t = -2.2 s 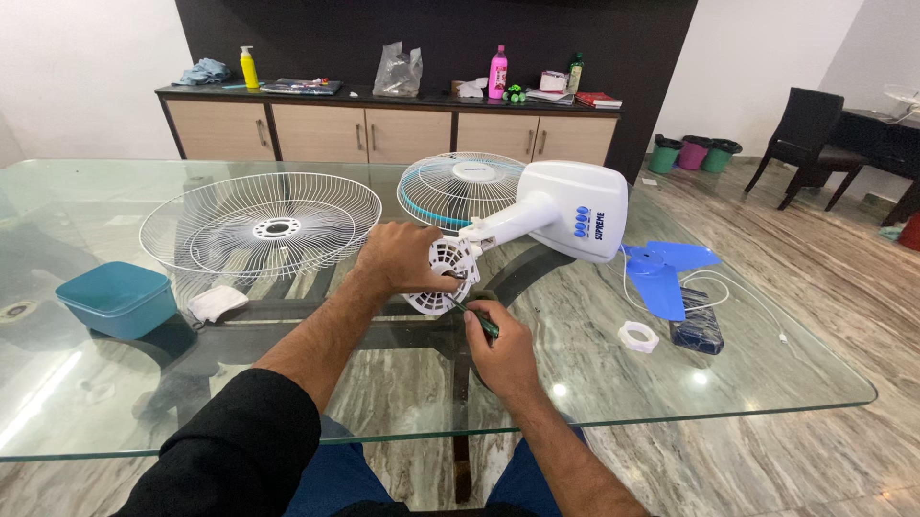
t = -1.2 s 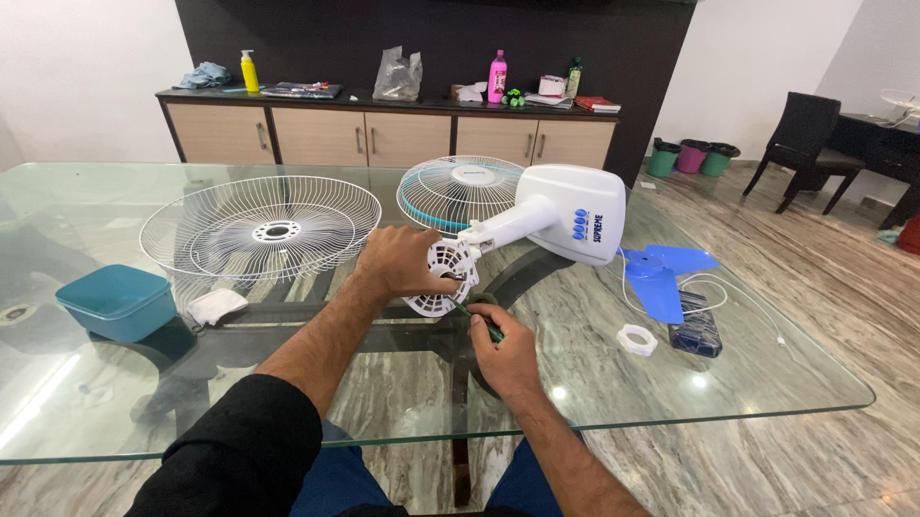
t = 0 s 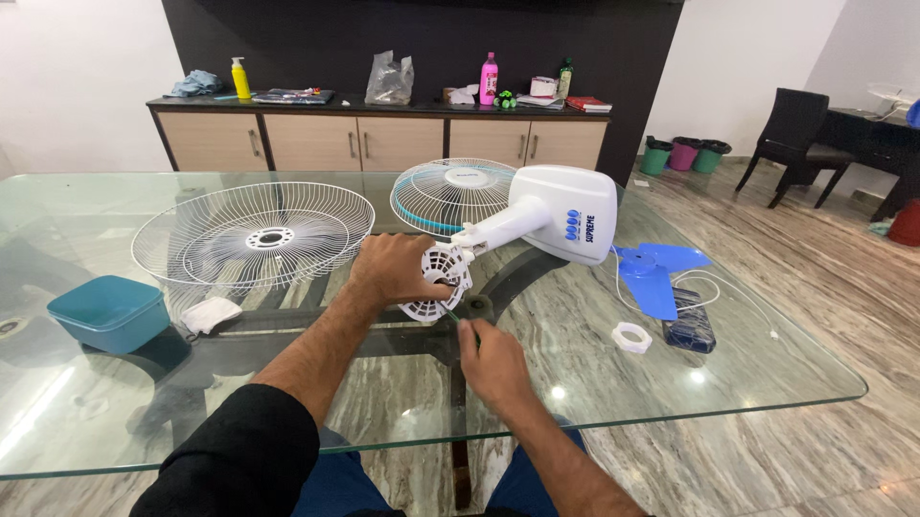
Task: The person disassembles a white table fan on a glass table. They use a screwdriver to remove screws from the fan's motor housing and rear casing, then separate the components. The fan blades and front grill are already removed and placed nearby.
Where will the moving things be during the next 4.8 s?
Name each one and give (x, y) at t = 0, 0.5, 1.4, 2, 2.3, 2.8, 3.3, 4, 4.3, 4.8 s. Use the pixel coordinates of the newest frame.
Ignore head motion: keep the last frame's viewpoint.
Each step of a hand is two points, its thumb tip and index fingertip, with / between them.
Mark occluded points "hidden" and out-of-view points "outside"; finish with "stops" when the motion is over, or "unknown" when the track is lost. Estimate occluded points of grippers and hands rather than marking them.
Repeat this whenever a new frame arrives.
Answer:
right hand: (465, 324)/(469, 336) (458, 325)/(465, 328) (460, 319)/(452, 327) (459, 318)/(456, 328) (459, 317)/(459, 319) (455, 320)/(455, 321) (450, 315)/(440, 328) (455, 316)/(446, 328) (453, 318)/(449, 328) (451, 317)/(442, 325)

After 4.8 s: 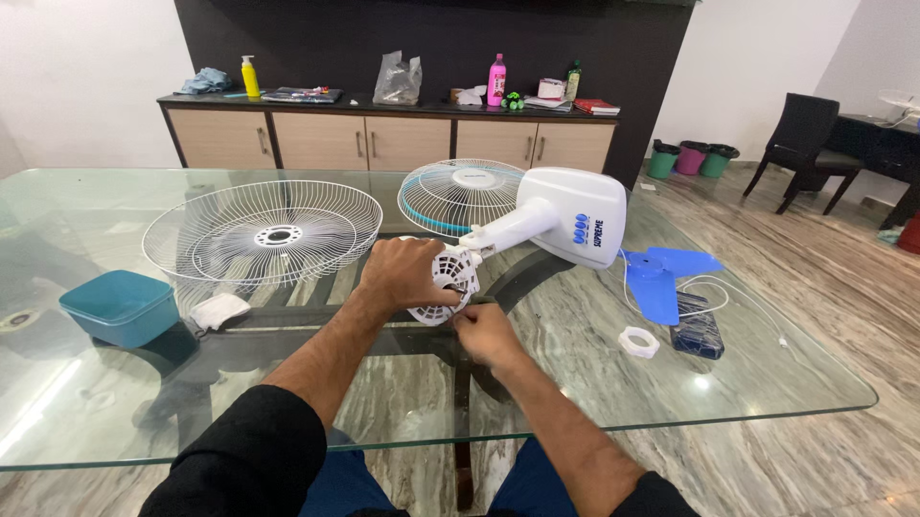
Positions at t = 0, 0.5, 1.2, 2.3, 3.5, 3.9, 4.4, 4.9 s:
right hand: (455, 317)/(446, 325) (457, 317)/(447, 329) (472, 332)/(472, 325) (466, 323)/(459, 330) (462, 326)/(464, 330) stops

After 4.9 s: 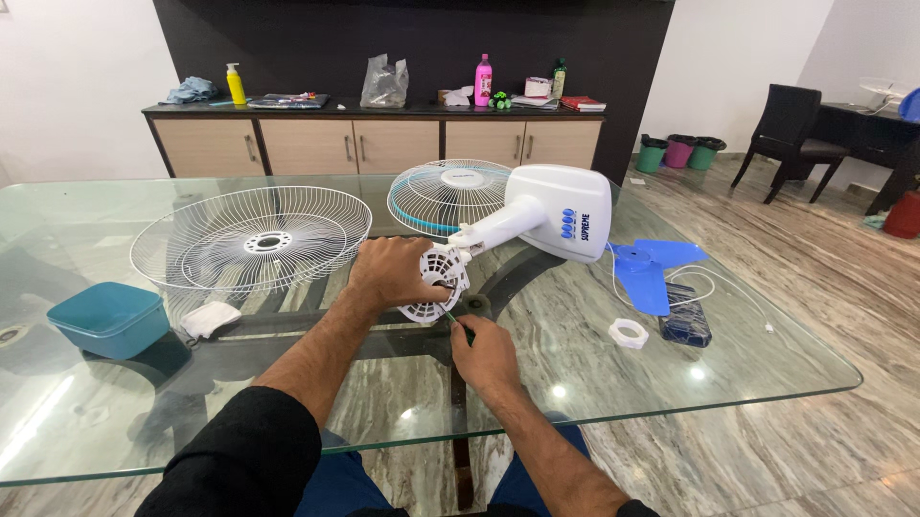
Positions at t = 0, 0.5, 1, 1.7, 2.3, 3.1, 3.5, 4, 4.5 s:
green-handled screwdriver: (463, 327) (450, 316) (451, 314) (452, 319) (447, 310) (452, 318) (447, 314) (457, 339) (451, 320)

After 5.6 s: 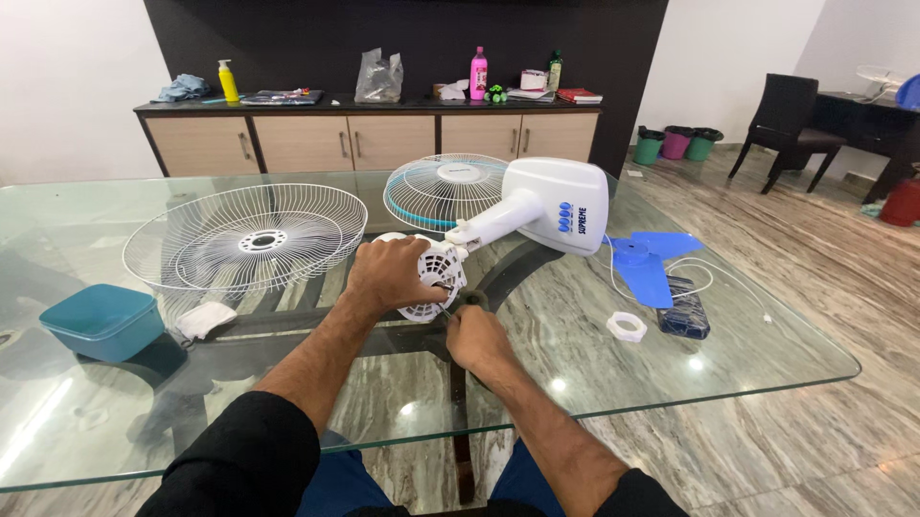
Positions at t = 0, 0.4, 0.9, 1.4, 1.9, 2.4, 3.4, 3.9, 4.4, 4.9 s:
white table fan body: (500, 217) (504, 217) (505, 216) (507, 216) (505, 214) (514, 213) (508, 229) (511, 234) (498, 234) (504, 240)
green-handled screwdriver: (451, 316) (456, 313) (459, 310) (461, 302) (455, 303) (503, 283) (511, 288) (504, 292) (483, 304) (492, 297)
left hand: (443, 299)/(424, 251) (447, 299)/(428, 249) (445, 299)/(426, 252) (449, 298)/(427, 250) (450, 300)/(424, 255) (446, 308)/(431, 247) (454, 305)/(434, 256) (439, 319)/(420, 268) (418, 333)/(395, 269) (409, 349)/(380, 273)
right hand: (452, 319)/(455, 325) (451, 315)/(456, 321) (454, 314)/(459, 316) (449, 305)/(459, 301) (442, 306)/(452, 303) (510, 301)/(512, 289) (513, 296)/(511, 290) (506, 301)/(505, 295) (478, 310)/(478, 299) (486, 297)/(485, 289)

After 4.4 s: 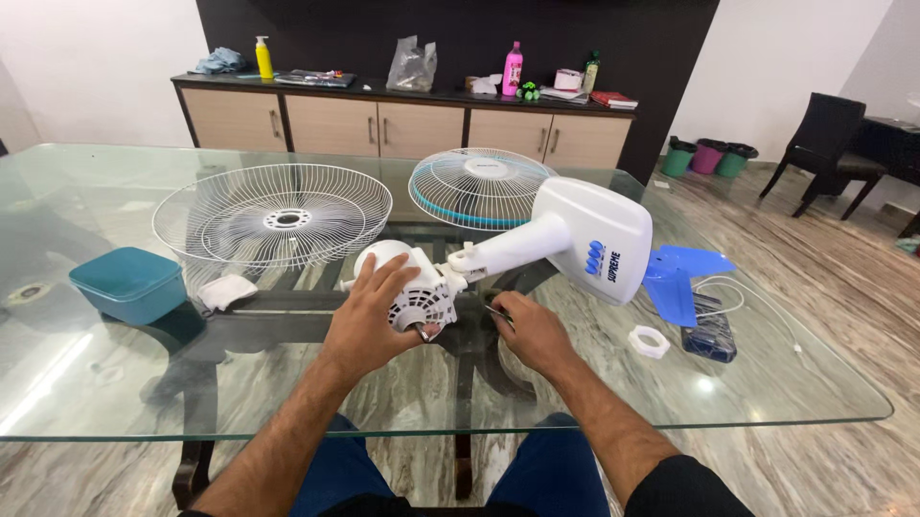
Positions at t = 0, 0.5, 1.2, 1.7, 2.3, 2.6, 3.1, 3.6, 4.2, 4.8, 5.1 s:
white table fan body: (523, 244) (528, 251) (527, 253) (528, 253) (508, 271) stops
green-handled screwdriver: (500, 313) (509, 307) (532, 298) (514, 279) (483, 296) stops
left hand: (433, 335)/(416, 269) (421, 351)/(400, 271) (414, 332)/(392, 263) (449, 308)/(441, 264) (436, 292)/(406, 279) (441, 281)/(447, 265) (443, 278)/(423, 275) (439, 273)/(431, 270) (451, 265)/(430, 268) (452, 277)/(447, 258) (443, 277)/(442, 266)
right hand: (494, 319)/(495, 308) (503, 306)/(503, 299) (525, 293)/(520, 290) (507, 280)/(506, 255) (471, 301)/(475, 262) stops

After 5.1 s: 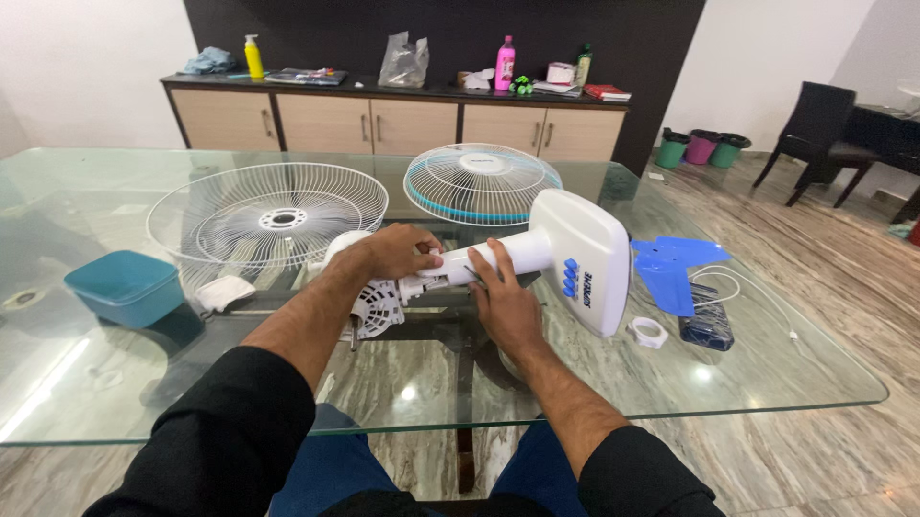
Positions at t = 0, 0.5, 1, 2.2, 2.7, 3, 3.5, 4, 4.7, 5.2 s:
white table fan body: (505, 257) (504, 256) (512, 250) (513, 253) (515, 254) (518, 254) (515, 270) (516, 276) (508, 269) (506, 262)
left hand: (438, 264)/(436, 253) (453, 261)/(423, 254) (449, 255)/(428, 256) (451, 256)/(429, 252) (455, 255)/(428, 252) (454, 259)/(429, 251) (452, 268)/(432, 258) (453, 277)/(430, 266) (443, 263)/(417, 259) (441, 257)/(424, 248)

